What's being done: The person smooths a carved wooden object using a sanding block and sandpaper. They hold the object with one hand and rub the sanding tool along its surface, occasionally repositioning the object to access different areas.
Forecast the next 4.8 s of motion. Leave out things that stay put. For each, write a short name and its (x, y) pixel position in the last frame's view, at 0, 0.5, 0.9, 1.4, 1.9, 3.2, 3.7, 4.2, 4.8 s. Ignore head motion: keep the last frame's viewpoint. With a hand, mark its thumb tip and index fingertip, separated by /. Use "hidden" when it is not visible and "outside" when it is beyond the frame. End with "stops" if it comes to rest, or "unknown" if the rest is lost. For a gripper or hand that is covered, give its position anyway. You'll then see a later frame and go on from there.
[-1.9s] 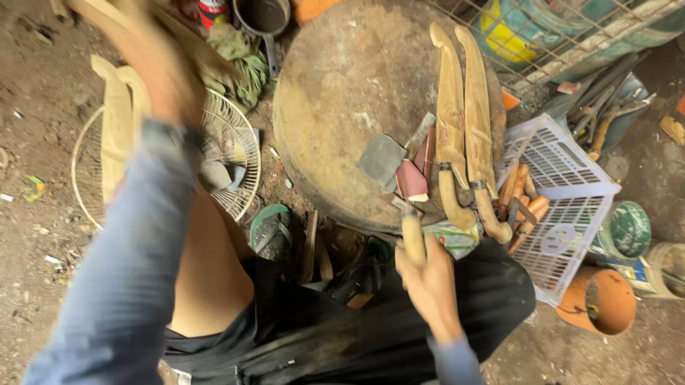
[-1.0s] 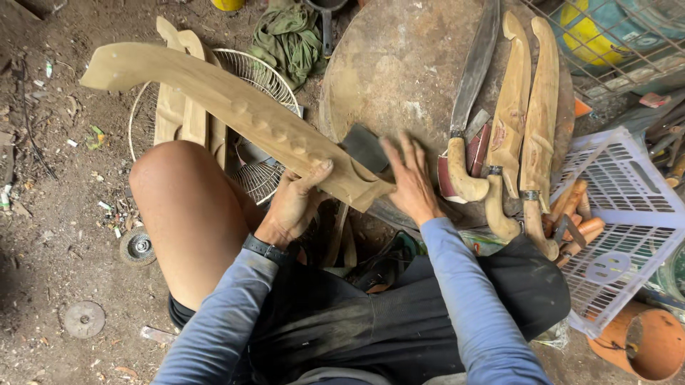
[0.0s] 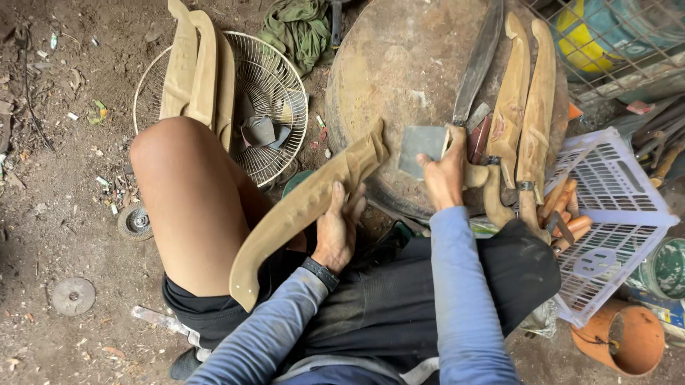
carved wooden sheath: (305, 203) (316, 209) (359, 181) (355, 176) (354, 173) (361, 180) (361, 176) (363, 176) (362, 185)
gray sandpaper block: (422, 150) (404, 166) (405, 158) (365, 146) (369, 162) (412, 141) (395, 145) (398, 156) (401, 153)
left hand: (335, 184)/(344, 179) (388, 242)/(372, 212) (343, 224)/(338, 169) (337, 208)/(335, 162) (338, 212)/(335, 164) (347, 220)/(340, 165) (351, 219)/(337, 175) stops
right hand: (418, 157)/(440, 130) (387, 176)/(388, 150) (388, 192)/(393, 148) (381, 193)/(363, 155) (384, 205)/(365, 166) (396, 167)/(399, 145) (377, 174)/(387, 156) (382, 175)/(389, 181) (381, 181)/(392, 166)

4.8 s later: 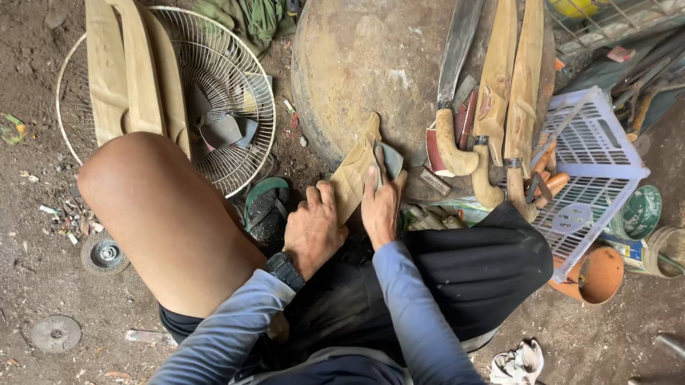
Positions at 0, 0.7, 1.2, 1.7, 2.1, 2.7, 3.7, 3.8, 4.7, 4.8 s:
carved wooden sheath: (346, 187) (346, 176) (349, 179) (365, 170) (366, 165) (366, 161) (367, 159) (367, 161) (370, 152) (370, 153)
gray sandpaper block: (389, 161) (384, 153) (374, 138) (382, 127) (397, 132) (393, 141) (394, 127) (394, 135) (391, 114) (389, 118)
left hand: (340, 229)/(320, 181) (347, 221)/(321, 178) (349, 214)/(327, 172) (359, 204)/(343, 158) (357, 202)/(342, 159) (352, 194)/(341, 154) (352, 193)/(343, 156) (352, 192)/(344, 157) (356, 182)/(344, 152) (357, 180)/(345, 153)
right hand: (365, 180)/(374, 159) (364, 174)/(368, 152) (363, 160)/(363, 135) (374, 144)/(379, 135) (385, 148)/(388, 138) (382, 135)/(381, 125) (388, 139)/(389, 142) (387, 138)/(384, 129) (380, 139)/(387, 142) (381, 135)/(387, 136)

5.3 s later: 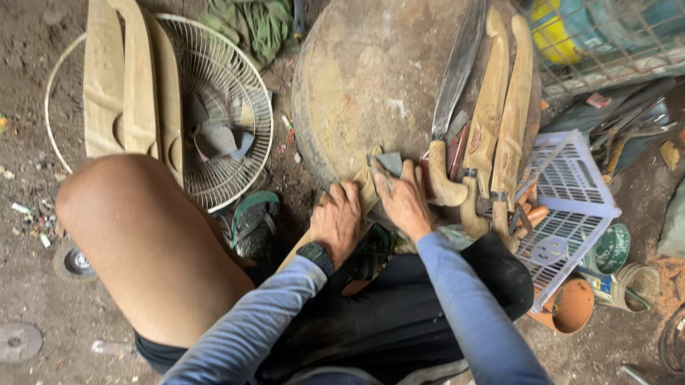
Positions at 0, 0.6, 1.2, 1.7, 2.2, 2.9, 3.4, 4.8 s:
gray sandpaper block: (386, 165) (388, 153) (391, 161) (398, 148) (395, 150) (401, 186) (404, 184) (394, 164)
left hand: (352, 207)/(343, 181) (350, 209)/(343, 183) (354, 212)/(344, 182) (367, 218)/(345, 181) (360, 213)/(345, 183) (366, 217)/(347, 181) stops
right hand: (378, 165)/(377, 155) (379, 170)/(382, 163) (383, 172)/(387, 165) (388, 168)/(385, 145) (408, 180)/(377, 158) (401, 208)/(384, 167) (401, 217)/(388, 180) (402, 195)/(374, 169)

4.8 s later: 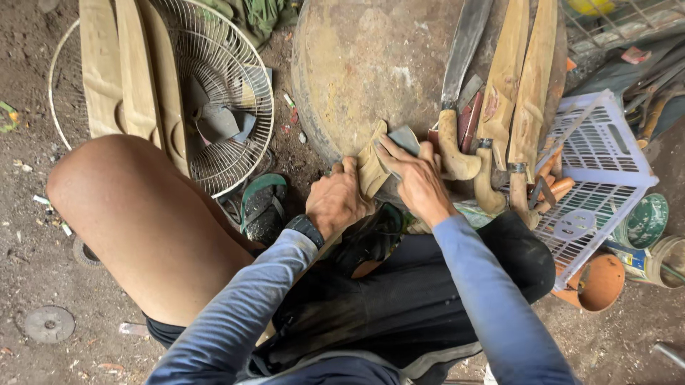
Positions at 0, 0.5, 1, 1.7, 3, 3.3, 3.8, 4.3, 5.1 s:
carved wooden sheath: (370, 173) (369, 172) (365, 180) (341, 224) (342, 226) (342, 225) (336, 226) stops
gray sandpaper block: (399, 144) (395, 126) (403, 180) (399, 203) (403, 188) (396, 207) (399, 218) (392, 197) (386, 203)
left hand: (370, 206)/(350, 164) (368, 203)/(349, 167) (369, 208)/(348, 167) (362, 194)/(354, 185) (363, 196)/(356, 186) (361, 193)/(359, 187) (350, 188)/(359, 189) (356, 187)/(357, 186) (359, 189)/(358, 186)
right hand: (409, 177)/(377, 151) (396, 161)/(374, 135) (402, 209)/(381, 172) (394, 226)/(384, 189) (398, 224)/(391, 183) (395, 232)/(382, 191) (391, 245)/(387, 204) (368, 203)/(378, 175) (366, 198)/(379, 171)

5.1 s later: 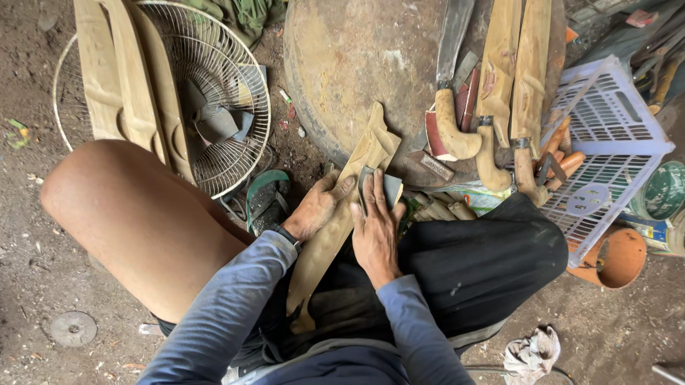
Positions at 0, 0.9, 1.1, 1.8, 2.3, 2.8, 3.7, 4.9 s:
carved wooden sheath: (337, 219) (341, 215) (347, 214) (343, 220) (343, 220) (340, 221) (323, 80) (370, 114)
gray sandpaper block: (381, 188) (384, 173) (396, 152) (390, 158) (386, 163) (380, 150) (388, 175) (383, 179)
left hand: (353, 176)/(354, 174) (342, 166)/(367, 193) (347, 165)/(366, 200) (350, 168)/(367, 194) (347, 168)/(363, 196) (344, 171)/(363, 192) (348, 144)/(335, 126) (340, 140)/(361, 148)
right hand: (360, 185)/(372, 157) (364, 180)/(364, 155) (373, 165)/(371, 145) (369, 159)/(375, 180) (367, 156)/(374, 185) (363, 155)/(371, 174) (379, 178)/(381, 171) (389, 213)/(367, 177)

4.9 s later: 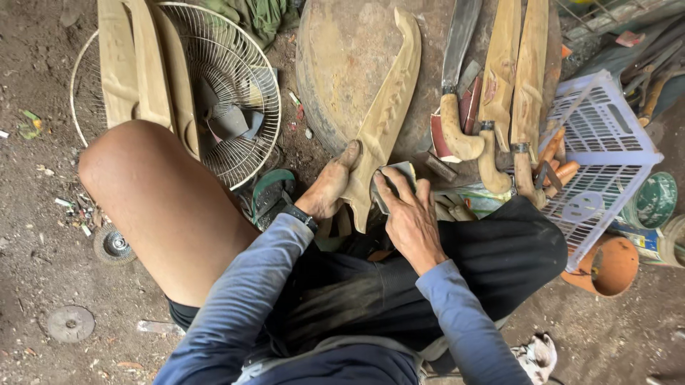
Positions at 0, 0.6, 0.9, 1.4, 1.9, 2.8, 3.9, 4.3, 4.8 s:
carved wooden sheath: (383, 120) (381, 106) (386, 101) stops
gray sandpaper block: (394, 182) (375, 154) (371, 143) (370, 147) (376, 149) (392, 141) (392, 138) (388, 135) (395, 119)
left hand: (354, 143)/(372, 152) (340, 136)/(338, 135) (340, 134)/(337, 135) (340, 134)/(337, 135) (342, 135)/(337, 136) (353, 173)/(347, 130) (352, 169)/(344, 128) stops
right hand: (398, 214)/(379, 179) (377, 178)/(355, 142) (376, 170)/(352, 135) (375, 161)/(351, 128) (381, 177)/(358, 144) (398, 164)/(367, 126) (399, 162)/(366, 130) (396, 163)/(367, 126) (406, 141)/(376, 112)

